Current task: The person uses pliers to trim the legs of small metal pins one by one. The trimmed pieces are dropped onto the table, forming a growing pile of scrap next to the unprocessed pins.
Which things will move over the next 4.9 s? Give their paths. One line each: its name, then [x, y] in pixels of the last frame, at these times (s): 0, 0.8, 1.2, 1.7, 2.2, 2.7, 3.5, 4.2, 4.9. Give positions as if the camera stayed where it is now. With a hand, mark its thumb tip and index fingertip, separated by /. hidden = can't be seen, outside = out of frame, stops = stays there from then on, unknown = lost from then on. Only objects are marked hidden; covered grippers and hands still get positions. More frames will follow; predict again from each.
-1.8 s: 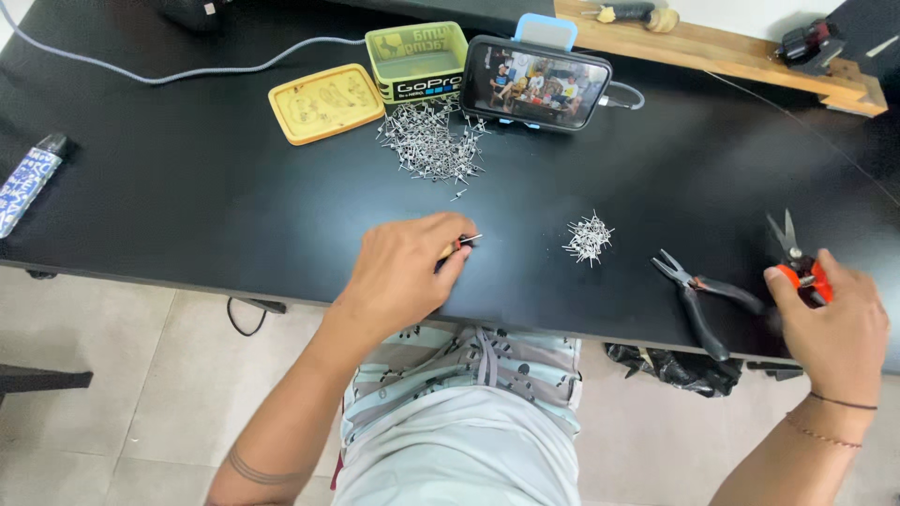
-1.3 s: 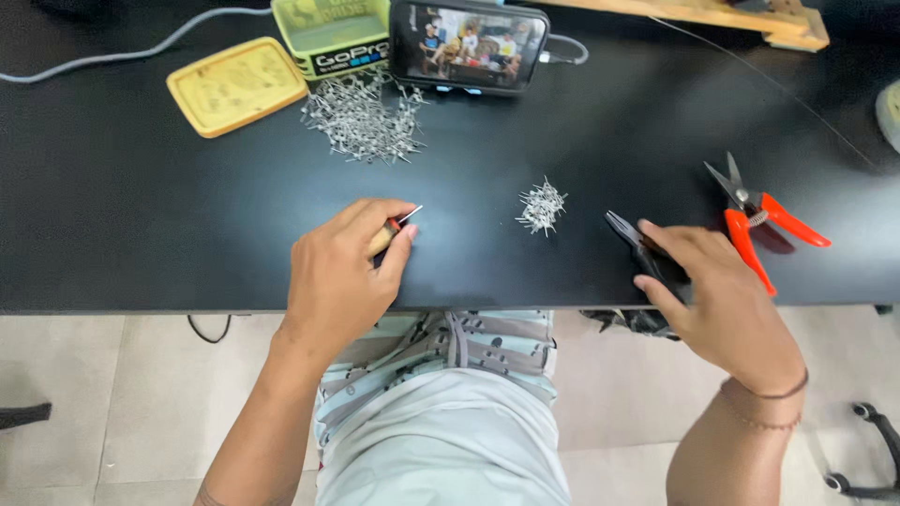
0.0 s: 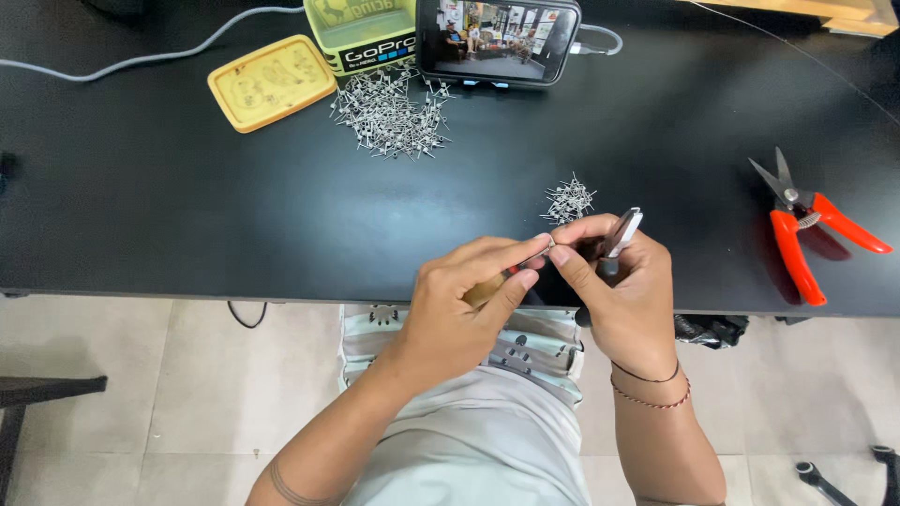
black-handled pliers: [613, 250] [572, 280] [561, 279] [557, 278] [568, 284] [553, 278] [549, 280] [556, 287] [555, 286]
wooden-handled awl tool: [492, 285] [452, 268] [455, 269] [458, 269] [453, 268] [453, 267] [451, 258] [449, 273] [467, 282]
small metal pin: [551, 243] [504, 241] [509, 243] [507, 242] [506, 241] [499, 234] [490, 230] [498, 246] [504, 247]
left hand: [533, 275]/[547, 244] [492, 250]/[498, 240] [500, 251]/[503, 244] [494, 241]/[488, 261] [490, 245]/[506, 233] [492, 258]/[498, 230] [479, 238]/[475, 223] [492, 265]/[486, 232] [498, 264]/[496, 246]
right hand: [552, 245]/[556, 237] [553, 281]/[545, 251] [538, 280]/[535, 246] [537, 285]/[530, 245] [547, 287]/[542, 249] [533, 279]/[532, 244] [530, 288]/[521, 252] [537, 293]/[526, 259] [538, 293]/[525, 260]

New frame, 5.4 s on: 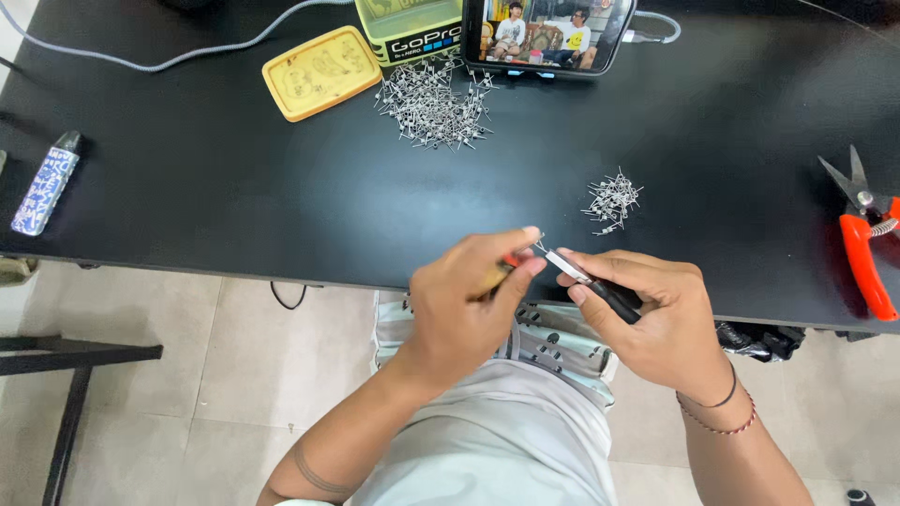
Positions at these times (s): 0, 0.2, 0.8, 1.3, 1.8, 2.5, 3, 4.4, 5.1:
black-handled pliers: [591, 282] [589, 282] [594, 284] [610, 290] [652, 245] [694, 228] [657, 250] [577, 274] [580, 274]
wooden-handled awl tool: [496, 273] [493, 277] [493, 276] [490, 272] [450, 219] [527, 280] [525, 296] [475, 267] [476, 266]
small metal pin: [606, 231] [606, 231] [606, 231] [606, 231] [606, 231] [610, 240] [591, 258] [527, 237] [532, 240]
left hand: [535, 261]/[531, 236] [530, 255]/[533, 242] [537, 264]/[536, 240] [524, 250]/[536, 242] [479, 204]/[448, 140] [571, 283]/[578, 239] [565, 286]/[581, 252] [517, 251]/[520, 241] [520, 247]/[524, 238]
right hand: [571, 287]/[561, 254] [570, 288]/[561, 253] [574, 288]/[565, 256] [595, 295]/[584, 256] [634, 235]/[641, 248] [637, 229]/[642, 243] [583, 269]/[605, 262] [555, 274]/[559, 238] [560, 281]/[561, 243]

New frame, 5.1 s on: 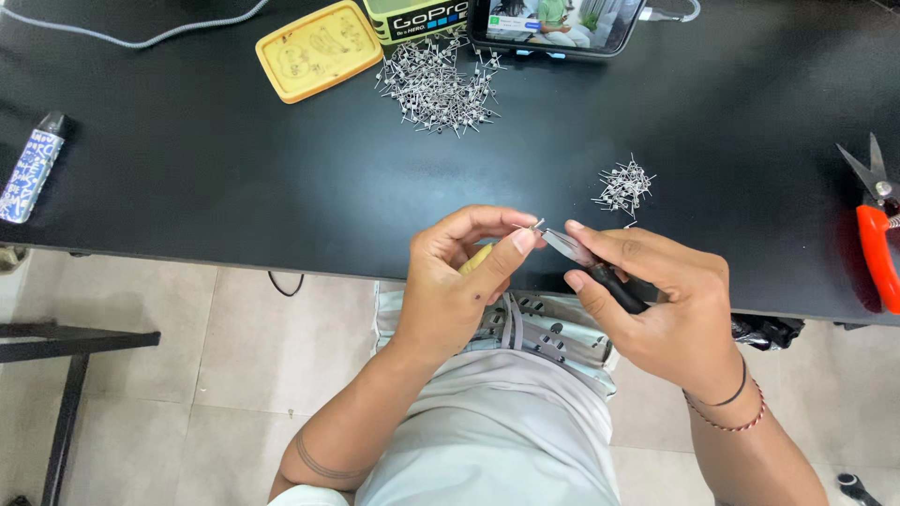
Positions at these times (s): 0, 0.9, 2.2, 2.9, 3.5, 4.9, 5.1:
black-handled pliers: [591, 264] [591, 269] [587, 261] [597, 267] [596, 270] [639, 262] [681, 236]
wooden-handled awl tool: [481, 256] [468, 251] [485, 237] [495, 249] [494, 259] [460, 222] [439, 203]
small metal pin: [540, 229] [522, 226] [528, 209] [541, 222] [544, 231] [515, 174] hidden
left hand: [528, 236]/[532, 227] [509, 225]/[510, 211] [518, 220]/[510, 196] [535, 242]/[526, 205] [541, 253]/[526, 211] [496, 202]/[490, 210] [470, 183]/[423, 105]
right hand: [569, 272]/[571, 232] [569, 279]/[568, 234] [569, 274]/[566, 235] [578, 278]/[576, 239] [579, 277]/[574, 243] [620, 269]/[619, 235] [670, 236]/[670, 241]

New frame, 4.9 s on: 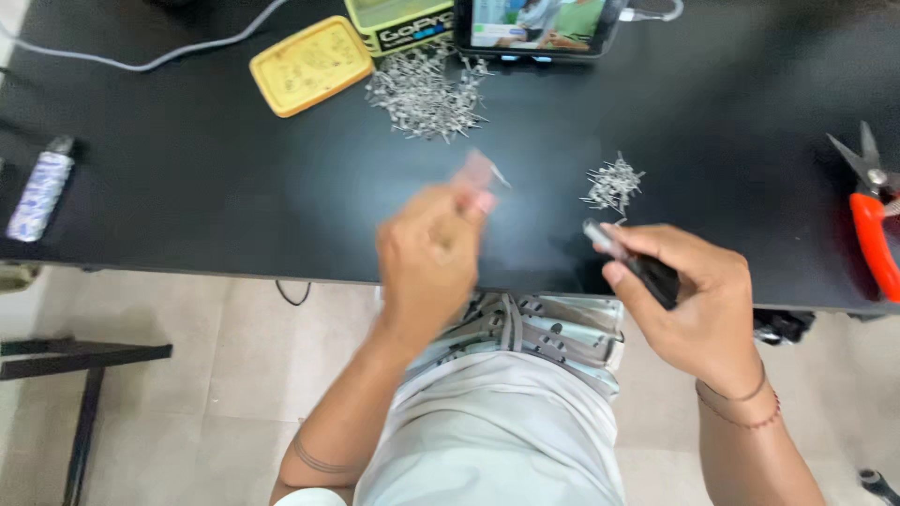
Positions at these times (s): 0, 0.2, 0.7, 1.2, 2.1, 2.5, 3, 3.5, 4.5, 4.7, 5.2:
black-handled pliers: [626, 257] [667, 230] [666, 240] [654, 248] [580, 264] [575, 262] [580, 262] [572, 257] [583, 267] [586, 262] [591, 268]
wooden-handled awl tool: [447, 225] [427, 207] [513, 276] [520, 284] [475, 256] [475, 251] [458, 245] [470, 250] [469, 259] [478, 248] [489, 280]
small metal pin: [619, 221] [619, 221] [606, 224] [589, 250] [528, 231] [525, 225] [508, 212] [520, 214] [525, 226] [528, 219] [536, 231]
left hand: [481, 204]/[476, 212] [456, 186]/[406, 112] [555, 273]/[567, 229] [565, 276]/[582, 238] [517, 236]/[530, 226] [512, 223]/[505, 244] [494, 219]/[515, 203] [513, 239]/[521, 213] [504, 237]/[523, 223] [521, 237]/[506, 196] [513, 247]/[534, 232]
right hand: [607, 265]/[605, 232] [657, 231]/[657, 236] [623, 228]/[623, 241] [579, 259]/[601, 254] [560, 271]/[557, 233] [556, 274]/[550, 232] [558, 269]/[558, 231] [551, 265]/[549, 226] [563, 276]/[556, 239] [566, 271]/[559, 237] [570, 274]/[565, 242]

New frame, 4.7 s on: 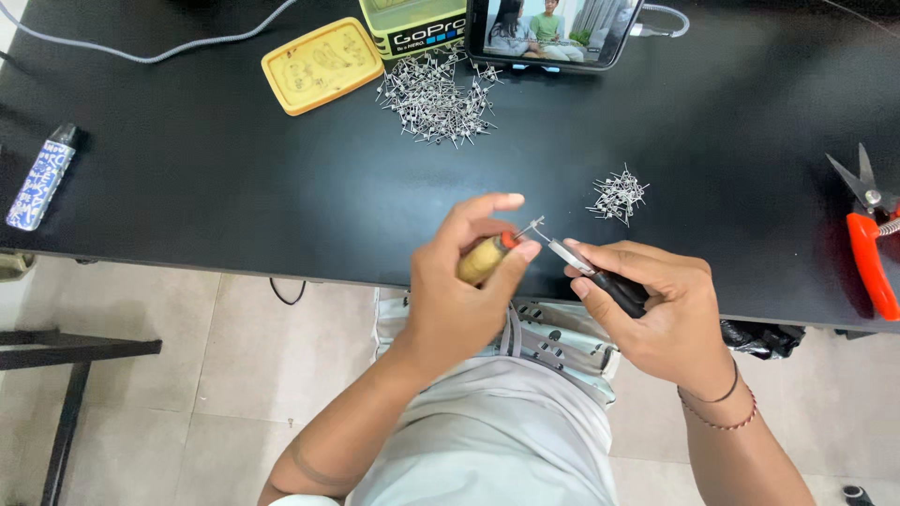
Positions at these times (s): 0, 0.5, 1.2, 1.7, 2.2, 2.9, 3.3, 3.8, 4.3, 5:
black-handled pliers: [593, 273] [598, 279] [598, 283] [598, 280] [599, 282] [651, 29] [649, 24] [649, 219] [678, 248] [618, 270]
wooden-handled awl tool: [487, 254] [497, 287] [502, 298] [504, 294] [494, 268] [413, 209] [406, 207] [416, 213] [501, 283] [503, 257]
small metal pin: [537, 228] [545, 240] [547, 249] [547, 243] [549, 240] hidden hidden hidden hidden hidden
small metal pin: hidden hidden hidden hidden hidden hidden hidden hidden [598, 240] [566, 231]
left hand: [529, 246]/[517, 204] [522, 255]/[542, 241] [524, 261]/[542, 253] [526, 251]/[546, 243] [543, 246]/[542, 235] [439, 195]/[432, 167] [431, 190]/[434, 179] [443, 197]/[445, 186] [552, 275]/[567, 248] [550, 237]/[558, 229]
right hand: [573, 281]/[567, 247] [577, 284]/[572, 252] [574, 288]/[573, 258] [579, 286]/[575, 259] [579, 293]/[574, 266] [607, 51]/outside [595, 46]/outside [619, 216]/[620, 216] [604, 243]/[615, 242] [601, 284]/[597, 243]

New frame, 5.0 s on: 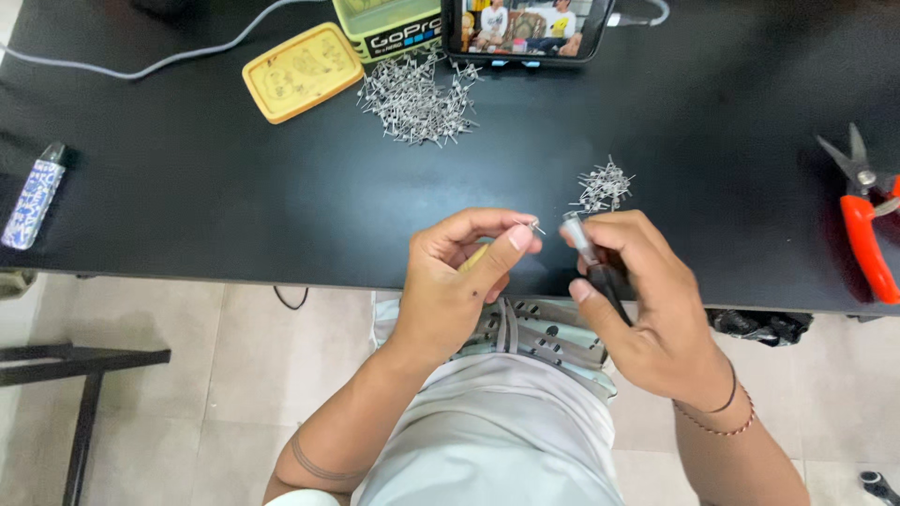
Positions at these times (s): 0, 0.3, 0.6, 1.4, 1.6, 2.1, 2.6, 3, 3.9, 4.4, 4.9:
black-handled pliers: [593, 264] [583, 265] [576, 267] [577, 265] [569, 261] [560, 258] [566, 260] [562, 258] [568, 272] stops
wooden-handled awl tool: [477, 256] [472, 259] [470, 259] [457, 248] [458, 249] [460, 256] [462, 254] [457, 254] [450, 255] [467, 266] [477, 266]
small metal pin: [539, 228] [530, 228] [531, 232] [510, 215] [502, 210] [512, 219] [513, 218] [507, 210] [510, 228] [521, 229] [521, 231]
left hand: [523, 234]/[532, 226] [516, 237]/[525, 229] [518, 235]/[532, 249] [498, 222]/[512, 212] [501, 236]/[504, 211] [506, 243]/[511, 219] [508, 242]/[513, 217] [492, 221]/[498, 204] [489, 237]/[507, 220] [503, 239]/[509, 227] [505, 243]/[509, 227]
right hand: [577, 280]/[571, 238] [560, 272]/[561, 230] [557, 277]/[558, 237] [556, 272]/[557, 234] [549, 265]/[550, 229] [539, 270]/[534, 230] [543, 265]/[546, 226] [545, 270]/[540, 233] [551, 281]/[545, 247] stops

